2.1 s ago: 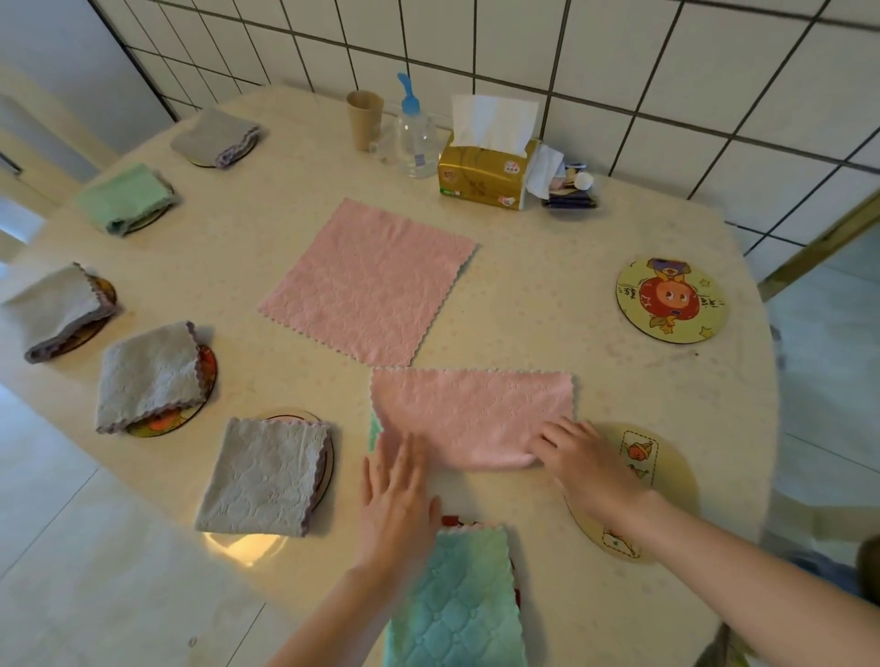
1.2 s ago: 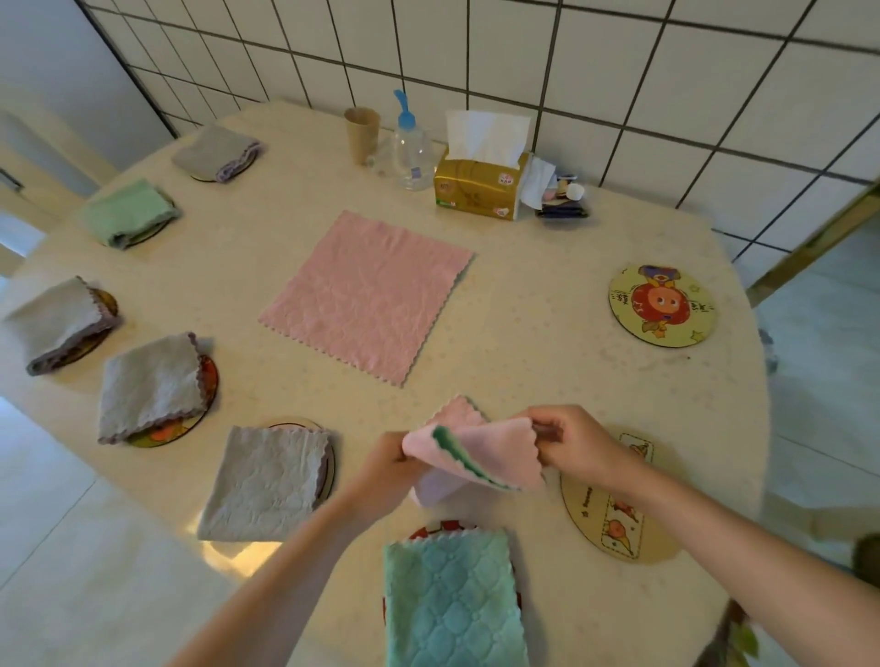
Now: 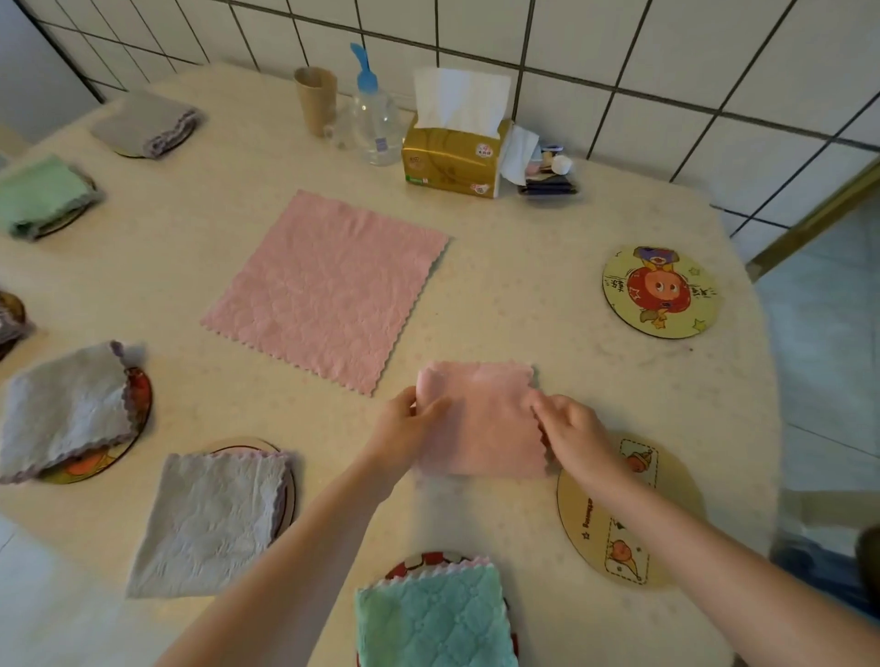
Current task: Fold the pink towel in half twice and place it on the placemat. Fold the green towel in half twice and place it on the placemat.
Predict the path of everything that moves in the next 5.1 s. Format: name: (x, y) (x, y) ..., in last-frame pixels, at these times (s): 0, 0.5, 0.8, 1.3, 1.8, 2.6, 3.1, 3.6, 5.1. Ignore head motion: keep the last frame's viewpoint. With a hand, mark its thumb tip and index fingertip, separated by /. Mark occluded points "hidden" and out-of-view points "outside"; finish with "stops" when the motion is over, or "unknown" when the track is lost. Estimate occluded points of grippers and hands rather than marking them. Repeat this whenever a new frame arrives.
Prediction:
pink towel: (480, 418) (486, 412) (483, 414) (487, 422) (624, 489) stops
green towel with pink reverse: (330, 287) (330, 287) (330, 287) (330, 287) (330, 287) (330, 287) (324, 283) (322, 276) (315, 370)
left hand: (446, 394)/(446, 401) (438, 381)/(426, 347) (465, 432)/(458, 383) (445, 403)/(414, 385) (565, 462)/(542, 427) (437, 445)/(441, 409) (239, 375)/(274, 347) (264, 359)/(255, 328) (212, 345)/(213, 342)
right hand: (531, 392)/(524, 414) (530, 383)/(544, 377) (500, 422)/(507, 384) (515, 409)/(556, 397) (670, 470)/(677, 435) (573, 421)/(563, 381) (359, 385)/(363, 369) (363, 385)/(362, 364) (420, 365)/(417, 369)

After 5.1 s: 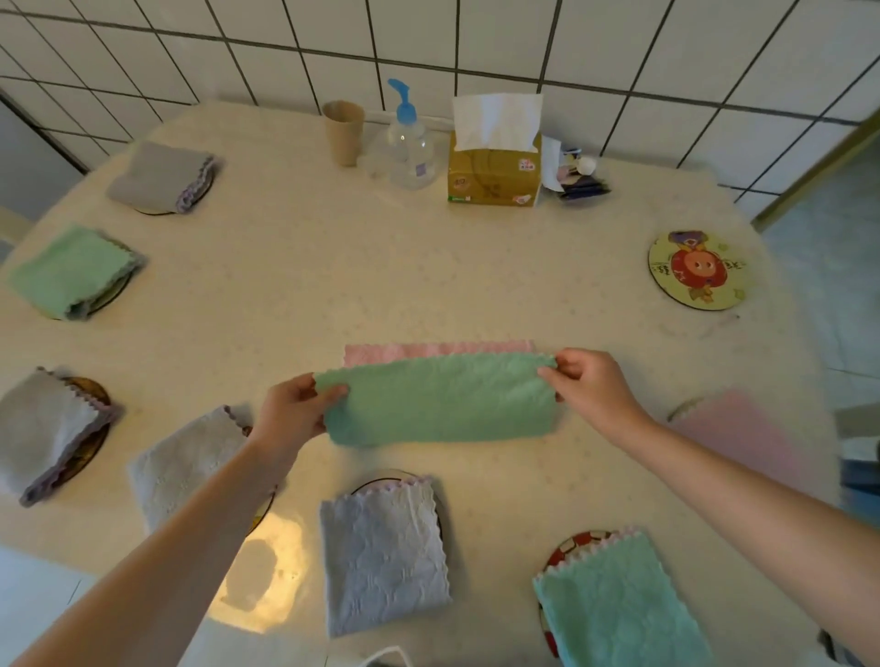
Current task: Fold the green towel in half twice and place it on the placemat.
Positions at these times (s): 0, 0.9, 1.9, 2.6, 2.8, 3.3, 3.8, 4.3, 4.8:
green towel with pink reverse: (440, 396) (440, 385) (442, 388) (423, 411) (400, 402) (385, 403) stops
left hand: (343, 391)/(344, 389) (341, 355)/(333, 353) (392, 455)/(399, 415) (406, 465)/(436, 436) (379, 459)/(401, 458) (331, 400)/(335, 406) (341, 415)/(318, 403) (337, 401)/(323, 401) (350, 390)/(335, 383)
right hand: (540, 374)/(541, 378) (527, 346)/(534, 346) (544, 446)/(510, 430) (519, 390)/(498, 367) (466, 448)/(441, 416) (421, 375)/(429, 385) (424, 376)/(434, 373) (409, 361)/(414, 356) (405, 359)/(422, 348)

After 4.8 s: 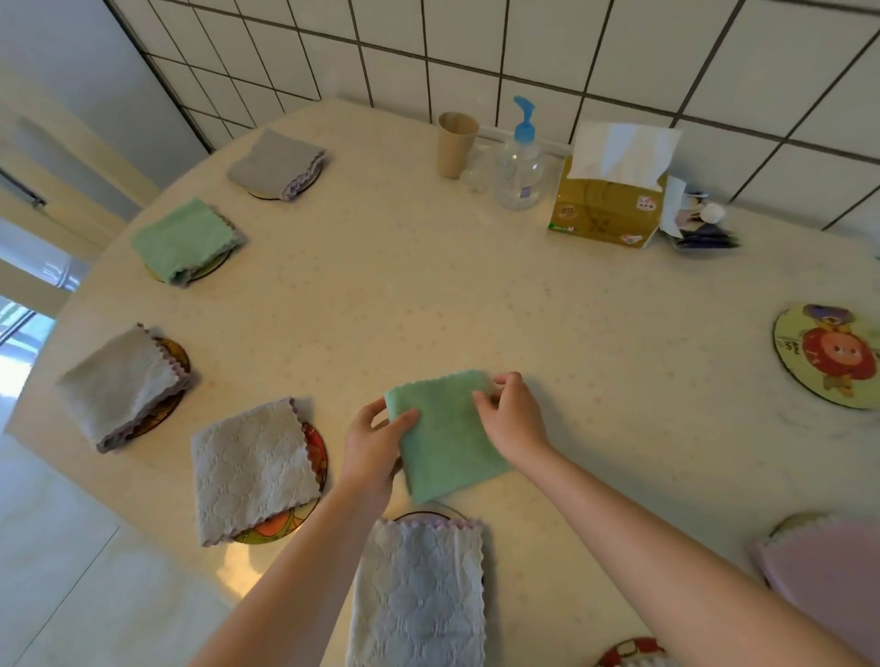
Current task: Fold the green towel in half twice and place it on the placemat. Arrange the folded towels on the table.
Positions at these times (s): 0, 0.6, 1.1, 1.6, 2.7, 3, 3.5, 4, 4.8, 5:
green towel with pink reverse: (448, 433) (610, 398) (830, 344) (840, 349) stops
left hand: (416, 411)/(401, 399) (586, 374)/(576, 364) (792, 317)/(785, 297) (797, 344)/(828, 325) (515, 424)/(523, 403) (315, 486)/(329, 468) (137, 483)/(151, 466) (35, 342)/(48, 332) (184, 174)/(186, 171) (218, 155)/(225, 158)
right hand: (477, 390)/(496, 381) (679, 379)/(677, 403) outside outside (636, 445)/(640, 419) (454, 528)/(466, 499) (273, 528)/(293, 506) (168, 376)/(196, 368) (151, 249)/(158, 270) (164, 252)/(166, 262)

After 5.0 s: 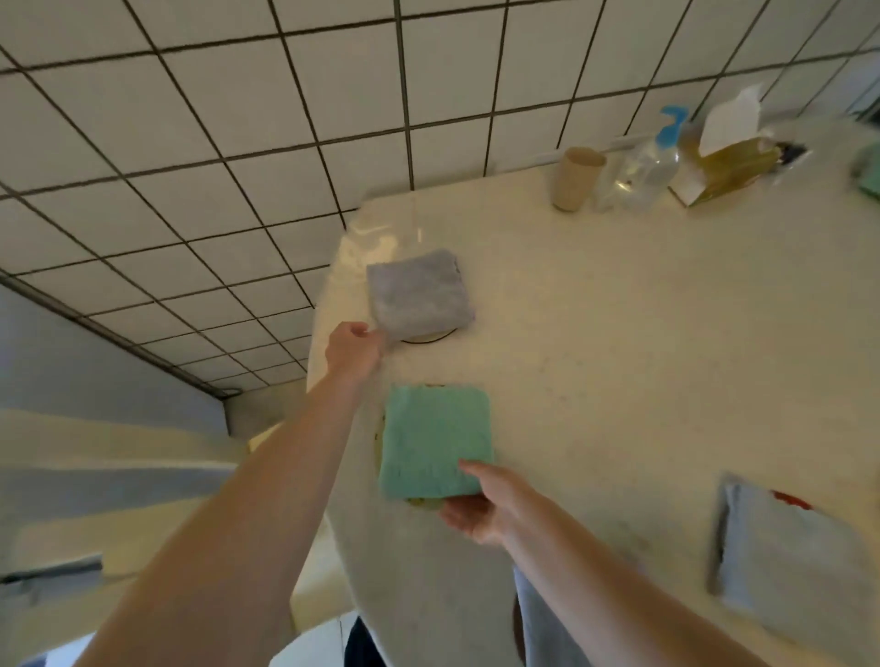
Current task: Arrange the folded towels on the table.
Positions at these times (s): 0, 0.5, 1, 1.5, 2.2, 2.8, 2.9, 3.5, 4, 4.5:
folded gray towel: (547, 626) (547, 626) (547, 626) (547, 626) (547, 626) (578, 627) (580, 626) (575, 620) (573, 619) (541, 622)
left hand: (385, 325)/(368, 326) (401, 322)/(391, 323) (390, 327)/(380, 318) (382, 332)/(368, 325) (515, 591)/(494, 571) (553, 637)/(513, 629) (557, 641)/(519, 637) (556, 642)/(523, 633) (569, 659)/(515, 611) (721, 626)/(703, 583)
right hand: (450, 470)/(454, 479) (423, 453)/(437, 448) (444, 466)/(461, 439) (479, 476)/(483, 486) (756, 585)/(770, 599) (817, 585)/(838, 598) (808, 583)/(831, 582) (833, 584)/(831, 571) (830, 572)/(817, 526) outside

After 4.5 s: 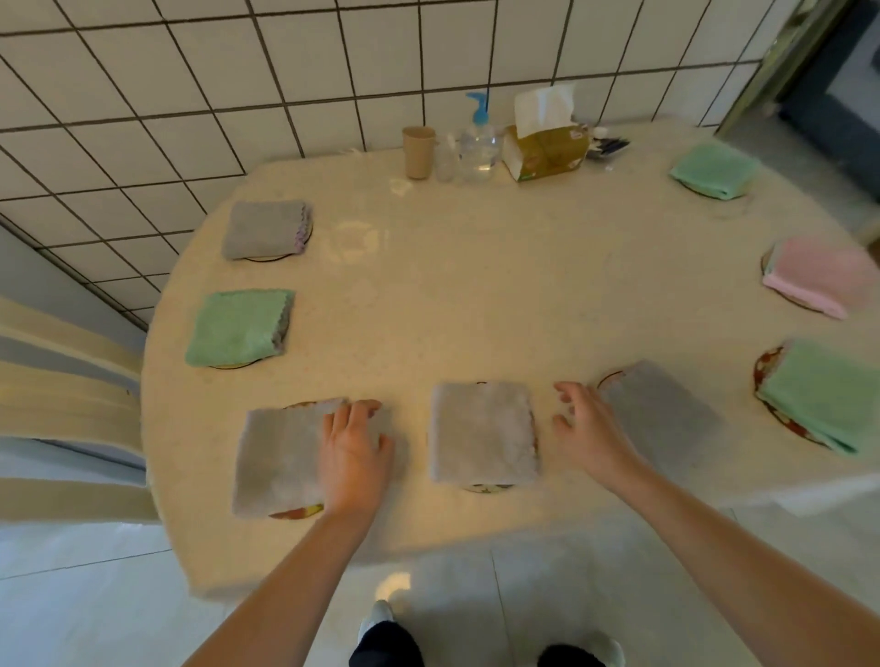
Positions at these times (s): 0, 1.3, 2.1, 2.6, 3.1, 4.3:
folded gray towel: (660, 417) (647, 419) (640, 417) (640, 422) stops
quilted green towel: (824, 395) (818, 390) (834, 391) (845, 390) stops
left hand: (382, 441)/(377, 410) (626, 419)/(613, 426) (627, 409)/(608, 399) (628, 422)/(594, 395) (746, 320)/(729, 302) (802, 277)/(802, 275)
right hand: (558, 415)/(559, 387) (848, 389)/(844, 385) (848, 382)/(840, 373) (850, 388)/(865, 373) (876, 257)/(863, 251) (741, 174)/(723, 172)

